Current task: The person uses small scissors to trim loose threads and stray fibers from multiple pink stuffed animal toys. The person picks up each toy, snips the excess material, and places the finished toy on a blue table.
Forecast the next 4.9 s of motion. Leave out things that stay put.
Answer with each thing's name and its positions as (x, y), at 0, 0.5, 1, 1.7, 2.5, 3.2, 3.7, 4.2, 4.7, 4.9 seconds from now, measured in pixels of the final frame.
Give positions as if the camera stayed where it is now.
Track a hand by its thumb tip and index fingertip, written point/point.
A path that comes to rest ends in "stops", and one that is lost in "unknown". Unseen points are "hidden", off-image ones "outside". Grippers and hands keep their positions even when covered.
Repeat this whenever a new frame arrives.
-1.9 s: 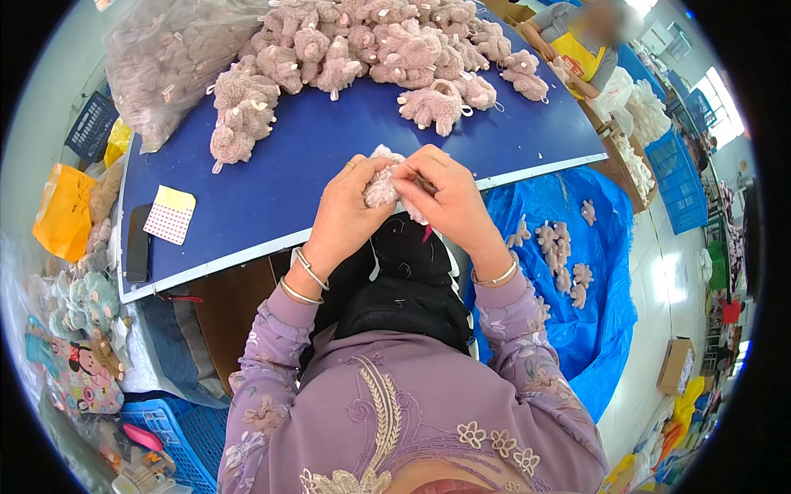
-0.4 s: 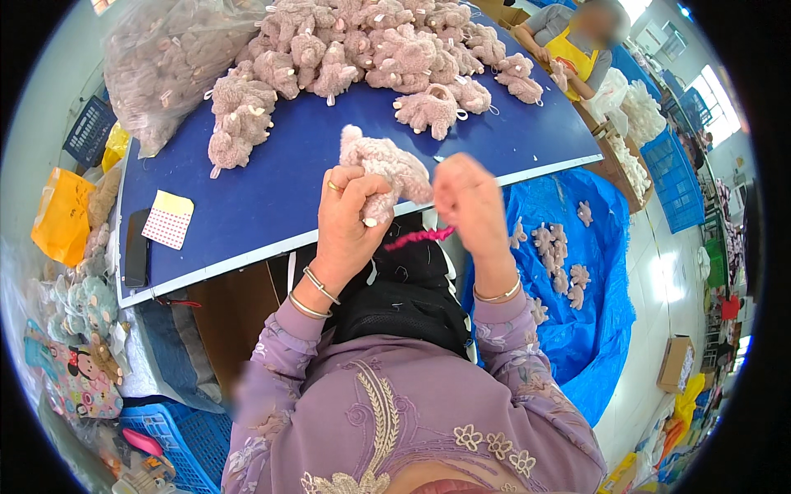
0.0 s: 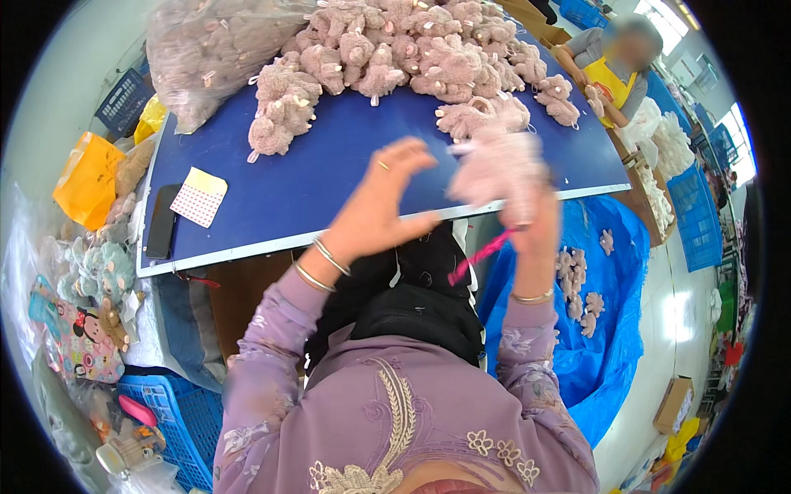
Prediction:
small thread snips with pink cord: (534, 207) (497, 189) (445, 188) (520, 206) (477, 183) (510, 182) (497, 188) (519, 177) (468, 199) (467, 197)
pink plush toy: (497, 170) (632, 305) (632, 305) hidden hidden hidden hidden hidden hidden hidden
pink plush toy: (271, 132) (369, 176) (405, 206) (704, 247) hidden hidden hidden hidden hidden hidden
pink plush toy: (287, 90) (287, 90) (287, 90) (287, 94) (436, 186) (427, 186) (440, 196) (454, 200) stops
left hand: (428, 209)/(431, 164) (350, 160)/(350, 157) (391, 182)/(398, 173) (286, 89)/(265, 66) (412, 200)/(417, 156) (395, 173)/(395, 154) (416, 197)/(413, 168) (427, 210)/(428, 176) stops
right hand: (538, 181)/(529, 168) (488, 179)/(470, 182) (427, 191)/(423, 189) (528, 182)/(513, 179) (453, 187)/(451, 184) (498, 171)/(486, 163) (479, 181)/(477, 181) (493, 173)/(487, 178) (465, 205)/(470, 212) (470, 205)/(475, 212)

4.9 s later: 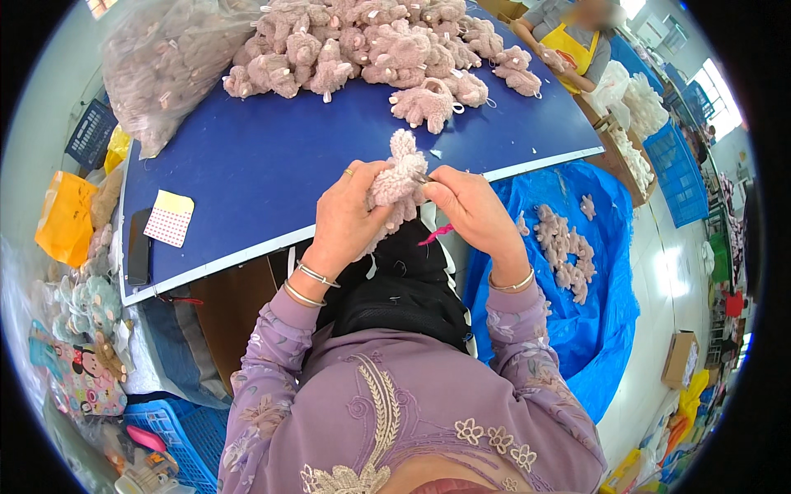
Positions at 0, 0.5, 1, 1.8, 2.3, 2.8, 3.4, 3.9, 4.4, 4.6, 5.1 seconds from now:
small thread snips with pink cord: (423, 179) (426, 187) (459, 190) (426, 206) (419, 206) (396, 198) (421, 183) (423, 189) (452, 167) (479, 156) (411, 199)
pink plush toy: (395, 185) (402, 187) (409, 205) (373, 198) (368, 194) (360, 197) (374, 210) (384, 220) (398, 231) (388, 230) (374, 225)
left hand: (386, 199)/(386, 167) (391, 203)/(392, 170) (393, 201)/(390, 170) (321, 143)/(343, 151) (309, 147)/(330, 157) (306, 156)/(323, 167) (333, 158)/(347, 172) (348, 157)/(364, 172) (393, 204)/(401, 195) (385, 199)/(387, 194) (372, 190)/(377, 194)
right hand: (425, 187)/(434, 194) (422, 197)/(435, 198) (456, 170)/(445, 164) (399, 207)/(405, 194) (421, 200)/(421, 218) (398, 204)/(401, 219) (399, 183)/(405, 174) (405, 193)/(411, 185) (433, 181)/(432, 188) (466, 163)/(467, 181) (409, 214)/(426, 203)

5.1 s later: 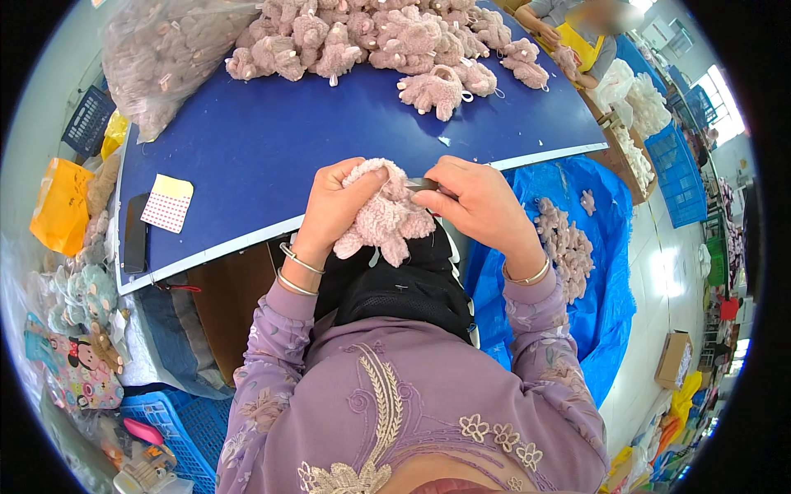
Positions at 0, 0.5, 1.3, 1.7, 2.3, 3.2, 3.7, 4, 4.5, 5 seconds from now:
small thread snips with pink cord: (423, 185) (420, 181) (576, 165) (443, 99) (474, 157) (428, 166) (432, 159) (428, 175) (424, 173) (501, 149)
pink plush toy: (383, 211) (388, 215) (697, 209) hidden hidden hidden hidden hidden hidden hidden
pink plush toy: (431, 91) (431, 91) (431, 91) (425, 87) (395, 136) (394, 166) (401, 169) (398, 168) (398, 167) (406, 168)
left hand: (382, 175)/(386, 180) (390, 184)/(390, 192) (351, 148)/(366, 156) (371, 155)/(379, 162) (384, 144)/(385, 131) (377, 152)/(388, 154) (383, 157)/(393, 164) (370, 149)/(386, 154) (376, 152)/(389, 155) (364, 149)/(394, 149)
right hand: (421, 200)/(437, 191) (417, 191)/(433, 179) (595, 148)/(566, 117) (435, 108)/(445, 92) (447, 155)/(449, 125) (428, 177)/(440, 175) (428, 170)/(438, 171) (426, 190)/(439, 179) (420, 184)/(434, 179) (472, 162)/(473, 125)

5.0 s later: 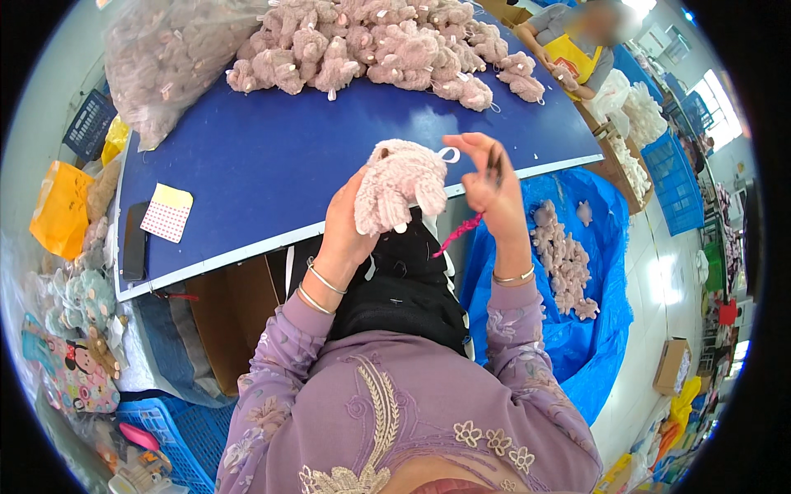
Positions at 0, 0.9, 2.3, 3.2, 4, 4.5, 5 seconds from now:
small thread snips with pink cord: (494, 164) (466, 192) (457, 164) (412, 200) (417, 197) (414, 194) (481, 162)
pink plush toy: (400, 184) (397, 182) (372, 191) (374, 187) (375, 183) (380, 188) (424, 176)
left hand: (360, 164)/(389, 164) (379, 182)/(379, 168) (366, 172)/(372, 159) (368, 179)/(374, 159) (363, 175)/(373, 156) (374, 180)/(379, 162) (408, 184)/(407, 171)
right hand: (466, 178)/(466, 141) (434, 188)/(442, 183) (449, 170)/(441, 177) (401, 209)/(414, 208) (408, 209)/(419, 208) (410, 202)/(417, 204) (476, 161)/(467, 165)

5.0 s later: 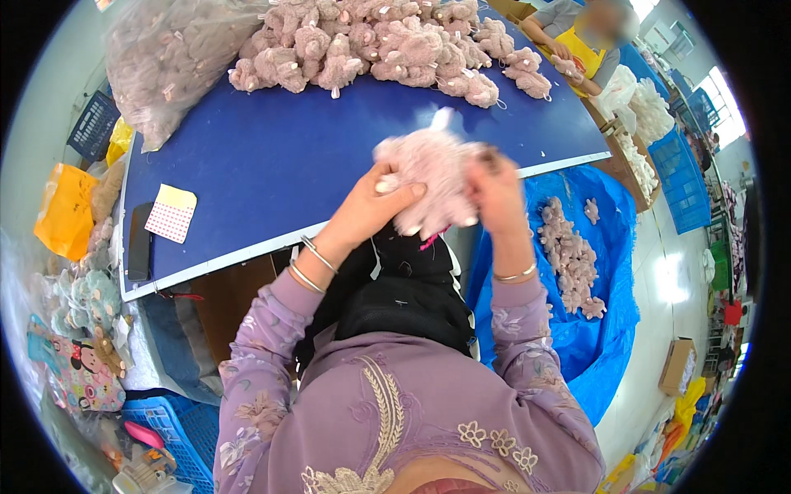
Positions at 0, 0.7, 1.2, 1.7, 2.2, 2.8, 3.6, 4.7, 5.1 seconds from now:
small thread snips with pink cord: (489, 162) (495, 159) (489, 156) (479, 157) (459, 150) (447, 173) (465, 199) (445, 186) (456, 180)
pink plush toy: hidden (274, 84) (365, 119) (416, 129) (366, 140) (396, 177) (390, 172) (396, 203) (411, 212)
pink plush toy: hidden hidden hidden (349, 100) (333, 119) stops
bunch of pink plush toys: (311, 47) (313, 48) (388, 66) (423, 72) (404, 79) stops
left hand: (415, 183)/(414, 170) (264, 39)/(258, 39) (363, 71)/(336, 61) (411, 136)/(404, 98) (364, 154)/(364, 132) (375, 182)/(390, 174) (386, 186)/(381, 161) (365, 184)/(356, 186) (388, 196)/(379, 169)
right hand: (484, 161)/(475, 165) (488, 150)/(483, 155) (481, 151)/(483, 152) (458, 147)/(479, 134) (452, 142)/(450, 136) (424, 177)/(425, 163) (478, 175)/(456, 169) (420, 202)/(416, 171) (430, 193)/(424, 167)

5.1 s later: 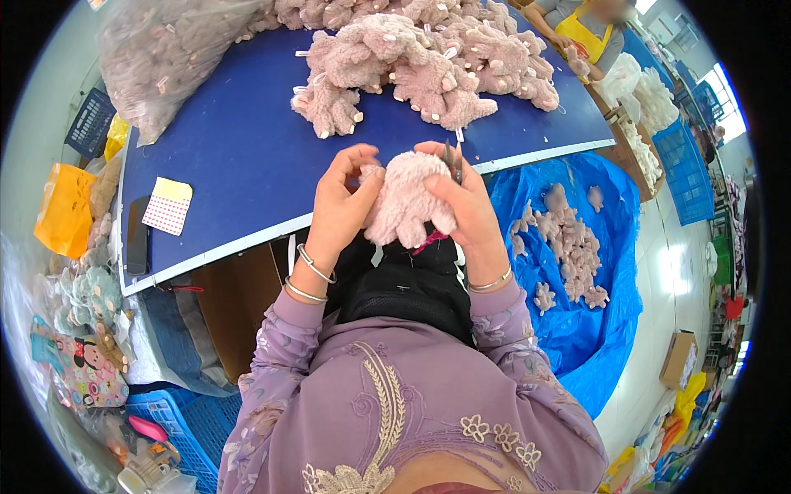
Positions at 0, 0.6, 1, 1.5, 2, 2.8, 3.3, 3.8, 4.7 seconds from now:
small thread snips with pink cord: (454, 164) (451, 166) (474, 166) (423, 201) (439, 194) (405, 189) (459, 178) (619, 199) (443, 157)
pink plush toy: (408, 198) (401, 181) (380, 186) (376, 186) (372, 177) (374, 176) (383, 183) (679, 187) hidden
pink plush toy: (326, 105) (326, 105) (326, 105) (326, 105) (326, 105) (326, 105) (326, 105) (330, 105) (396, 170)
left hand: (384, 182)/(374, 154) (389, 190)/(398, 179) (370, 172)/(378, 162) (373, 175)/(377, 160) (364, 166)/(366, 148) (369, 166)/(370, 150) (380, 173)/(382, 157) (352, 123)/(339, 97) (373, 155)/(365, 137)
right hand: (427, 178)/(420, 151) (427, 162)/(430, 153) (436, 169)/(442, 168) (398, 207)/(407, 196) (438, 188)/(437, 193) (403, 202)/(416, 197) (457, 170)/(451, 165) (645, 185)/(625, 147) (416, 163)/(414, 153)

